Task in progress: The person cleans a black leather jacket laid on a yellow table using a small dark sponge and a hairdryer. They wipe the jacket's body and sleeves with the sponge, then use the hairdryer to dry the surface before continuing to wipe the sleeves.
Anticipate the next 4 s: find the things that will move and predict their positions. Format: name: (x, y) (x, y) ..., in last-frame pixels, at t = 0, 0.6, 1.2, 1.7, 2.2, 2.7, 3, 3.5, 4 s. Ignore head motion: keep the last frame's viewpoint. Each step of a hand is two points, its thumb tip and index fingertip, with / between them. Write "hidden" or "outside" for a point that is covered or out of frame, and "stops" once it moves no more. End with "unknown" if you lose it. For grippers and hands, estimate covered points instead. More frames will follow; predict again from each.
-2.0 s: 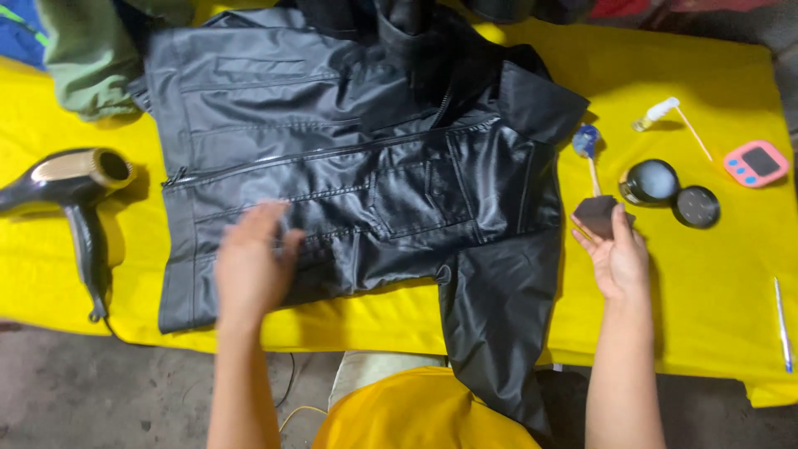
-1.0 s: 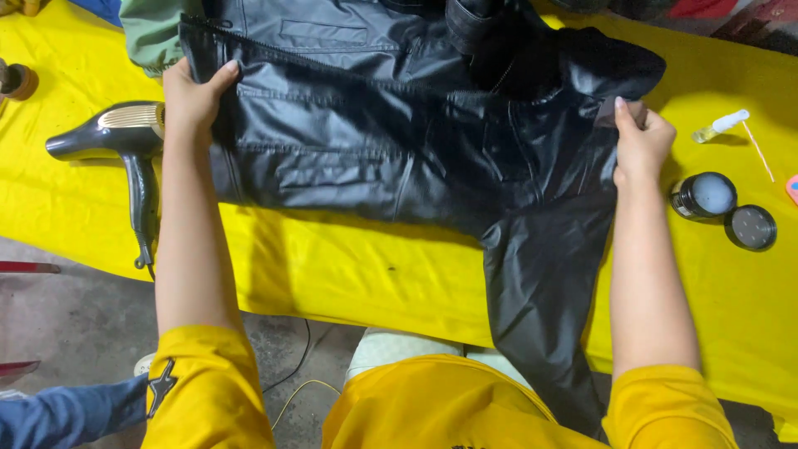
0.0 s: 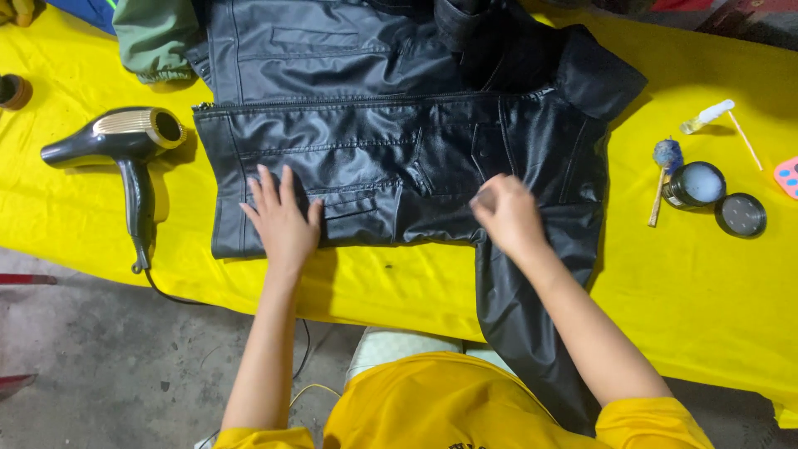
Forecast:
black leather jacket: (405, 125) (405, 125) (405, 125) (405, 125) (394, 160) (392, 164) (387, 166) stops
small dark sponge: (485, 200) (538, 187) (582, 197) (609, 205) (572, 280) (562, 268) (573, 270) (575, 257) (600, 255)
left hand: (319, 204)/(287, 168) (394, 243)/(380, 203) (432, 271)/(442, 226) (440, 263)/(452, 224) (402, 275)/(424, 260) (511, 297)/(515, 243) (512, 313)/(522, 257) (512, 292)/(530, 269) (417, 227)/(421, 212)
right hand: (475, 206)/(482, 194) (527, 197)/(539, 185) (578, 203)/(587, 190) (593, 203)/(618, 196) (552, 284)/(566, 269) (543, 273)/(561, 255) (557, 273)/(567, 259) (561, 256)/(570, 242) (591, 250)/(608, 238)

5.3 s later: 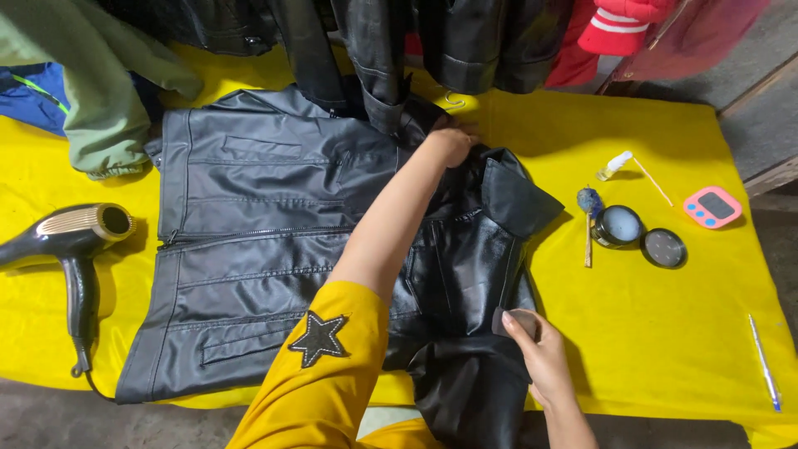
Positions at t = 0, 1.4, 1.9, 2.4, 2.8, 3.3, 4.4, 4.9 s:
black leather jacket: (343, 237) hidden hidden (374, 213) (373, 236) (371, 236) (383, 198) (379, 208)
small dark sponge: (514, 324) hidden hidden hidden (475, 240) (433, 250) (453, 219) (452, 242)

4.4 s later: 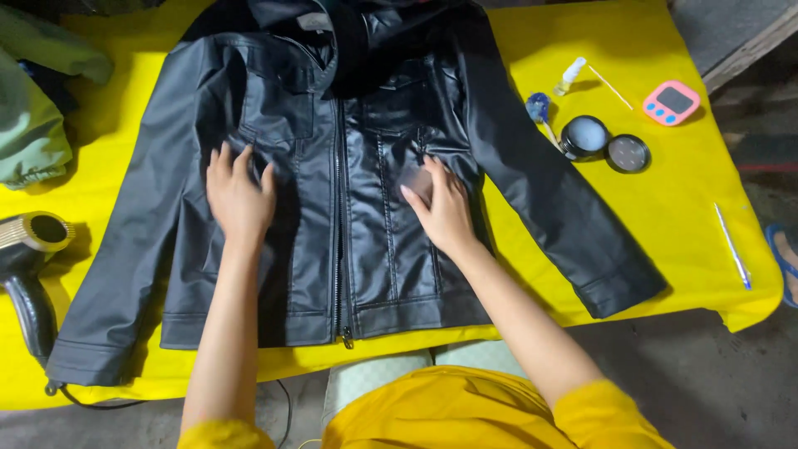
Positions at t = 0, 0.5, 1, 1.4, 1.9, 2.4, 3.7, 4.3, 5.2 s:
small dark sponge: (416, 185) (420, 209) (547, 224) (645, 213) (642, 221) stops
black and gold hair dryer: (19, 246) (19, 246) (19, 246) (1, 256) outside (282, 182) (562, 167) (580, 182) (576, 208)
left hand: (270, 167)/(246, 150) (277, 243)/(237, 219) (31, 318)/outside (62, 291)/(31, 321) outside (323, 282)/(290, 277) (380, 155)/(357, 126) (380, 155)/(359, 126) (351, 164)/(338, 165)
right hand: (403, 192)/(424, 166) (406, 215)/(426, 196) (531, 220)/(550, 202) (641, 209)/(667, 210) (640, 204)/(680, 198) (395, 271)/(386, 250) (516, 230)/(513, 231) (534, 249)/(538, 251) (541, 285)/(542, 289)

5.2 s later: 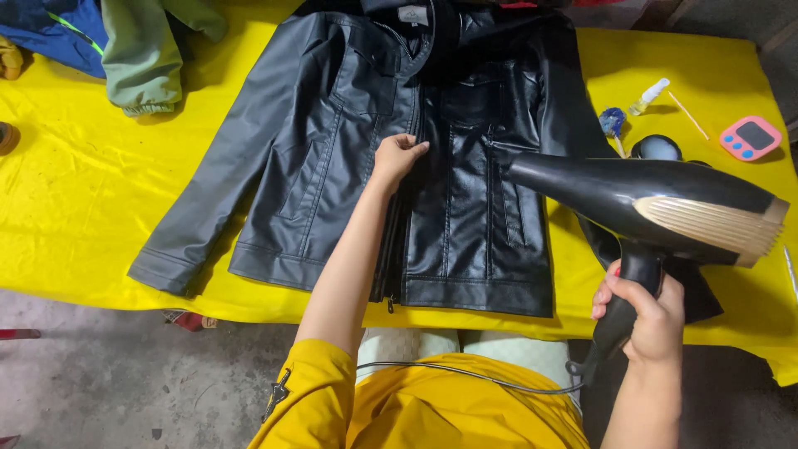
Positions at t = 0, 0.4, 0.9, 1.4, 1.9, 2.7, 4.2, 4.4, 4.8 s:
black and gold hair dryer: (655, 208) (640, 212) (648, 213) (559, 218) (568, 228) (570, 233) (670, 225) (673, 224) (670, 232)
left hand: (426, 143)/(413, 142) (433, 161)/(432, 151) (352, 157)/(358, 151) (276, 279)/(272, 283) (304, 257)/(294, 243) (297, 253)/(290, 229) (480, 227)/(469, 192) (480, 226)/(469, 191) (469, 223)/(468, 203)
right hand: (608, 275)/(607, 279) (595, 279)/(595, 283) (612, 284)/(609, 284) (548, 295)/(546, 299) (557, 304)/(555, 305) (561, 309)/(555, 313) (635, 296)/(630, 296) (639, 296)/(634, 296) (637, 301)/(633, 305)

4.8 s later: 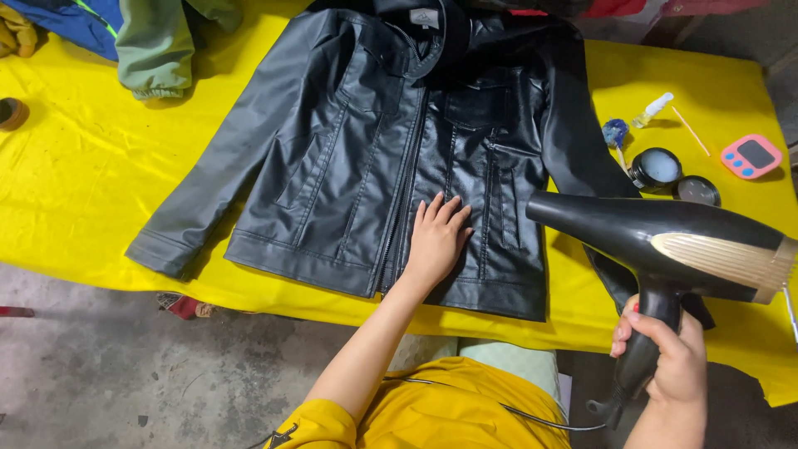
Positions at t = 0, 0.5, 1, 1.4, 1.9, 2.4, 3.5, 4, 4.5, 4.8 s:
black and gold hair dryer: (667, 246) (754, 238) (654, 260) (715, 212) (570, 209) (561, 214) (90, 158) (130, 161) stops
left hand: (469, 228)/(469, 208) (469, 229)/(465, 229) (453, 249)/(431, 210) (508, 345)/(528, 315) (540, 303)/(525, 290) (527, 314)/(501, 295) (116, 202)/(111, 223) (144, 184)/(101, 180) (396, 306)/(404, 310) (409, 274)/(397, 291)
right hand: (631, 312)/(627, 316) (697, 318)/(700, 321) (624, 331)/(617, 336) (680, 283)/(644, 287) (574, 275)/(523, 282) (546, 277)/(501, 284) (630, 289)/(639, 281) (608, 274)/(621, 265) (633, 254)/(657, 244) (614, 255)/(654, 246)

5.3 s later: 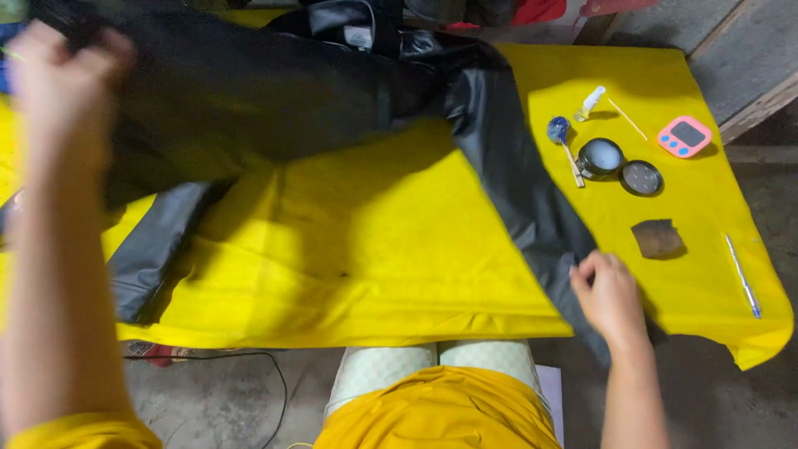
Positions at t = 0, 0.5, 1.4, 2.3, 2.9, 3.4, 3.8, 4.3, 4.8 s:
black leather jacket: (324, 106) (295, 147) (294, 134) (294, 128) (294, 128) (311, 141) stops
small dark sponge: (657, 238) (657, 238) (657, 238) (657, 238) (657, 238) (657, 238) (643, 202) (613, 150) (616, 139)
left hand: (129, 50)/(109, 40) (194, 67)/(165, 50) (435, 78)/(411, 53) (400, 117)/(400, 89) (396, 180)/(379, 188) (392, 195)/(385, 219) (391, 199)/(375, 214) (396, 190)/(396, 202) (400, 185)/(391, 198)
right hand: (574, 272)/(584, 281) (520, 280)/(520, 268) (481, 279)/(498, 255) (435, 251)/(447, 212) (463, 287)/(473, 247) (681, 237)/(699, 233) (632, 207)/(663, 194) (615, 153)/(609, 148) (614, 142)/(622, 125)

